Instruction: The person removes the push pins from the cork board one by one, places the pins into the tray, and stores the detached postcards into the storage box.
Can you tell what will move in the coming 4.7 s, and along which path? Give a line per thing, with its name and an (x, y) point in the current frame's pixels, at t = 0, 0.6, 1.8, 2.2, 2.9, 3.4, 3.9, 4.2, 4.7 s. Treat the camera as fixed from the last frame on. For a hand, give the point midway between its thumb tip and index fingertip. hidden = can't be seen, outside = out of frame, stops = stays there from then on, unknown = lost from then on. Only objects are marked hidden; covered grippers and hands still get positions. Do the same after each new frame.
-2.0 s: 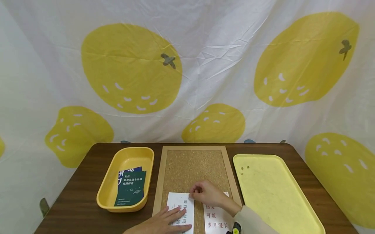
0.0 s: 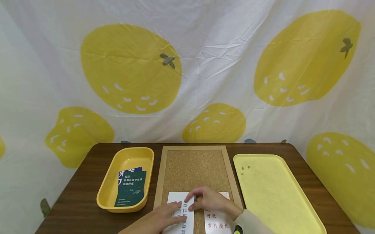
left hand: (185, 221) (161, 187) (118, 168) (117, 170) (121, 173) stops

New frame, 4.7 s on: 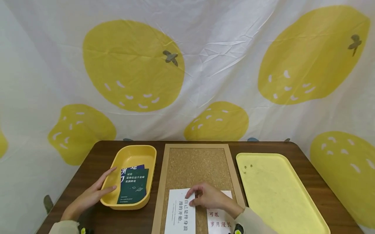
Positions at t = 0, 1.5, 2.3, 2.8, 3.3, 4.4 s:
white postcard with black text: (181, 211) (174, 197) (163, 175) (155, 167) (148, 165) (138, 174)
right hand: (190, 197) (184, 180) (175, 162) (168, 155) (162, 154) (149, 161)

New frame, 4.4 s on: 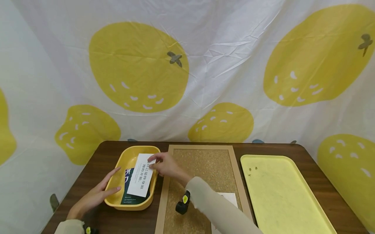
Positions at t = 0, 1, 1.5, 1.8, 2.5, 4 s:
white postcard with black text: (142, 175) (139, 181) stops

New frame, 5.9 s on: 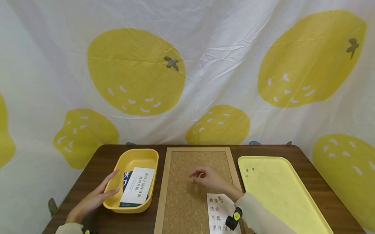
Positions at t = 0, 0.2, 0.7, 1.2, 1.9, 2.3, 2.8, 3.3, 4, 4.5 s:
right hand: (192, 176) (200, 177) (211, 183) (216, 188) (219, 192) stops

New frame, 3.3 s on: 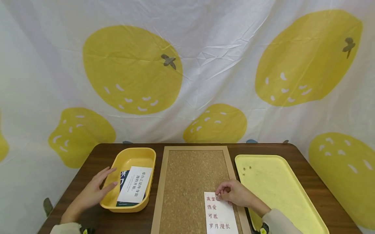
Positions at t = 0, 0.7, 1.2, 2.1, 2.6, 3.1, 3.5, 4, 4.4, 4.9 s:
left hand: (124, 173) (147, 171) (172, 184) (200, 210) (208, 216) (212, 218) unknown

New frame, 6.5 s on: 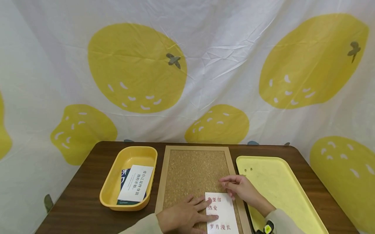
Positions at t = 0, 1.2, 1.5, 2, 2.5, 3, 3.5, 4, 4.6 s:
small metal push pin: (224, 187) (247, 177) (250, 177) (256, 180) (254, 180) (253, 181) (252, 180) (251, 180) hidden
right hand: (221, 179) (243, 171) (248, 172) (253, 174) (251, 175) (251, 175) (251, 175) (250, 174) (240, 175)

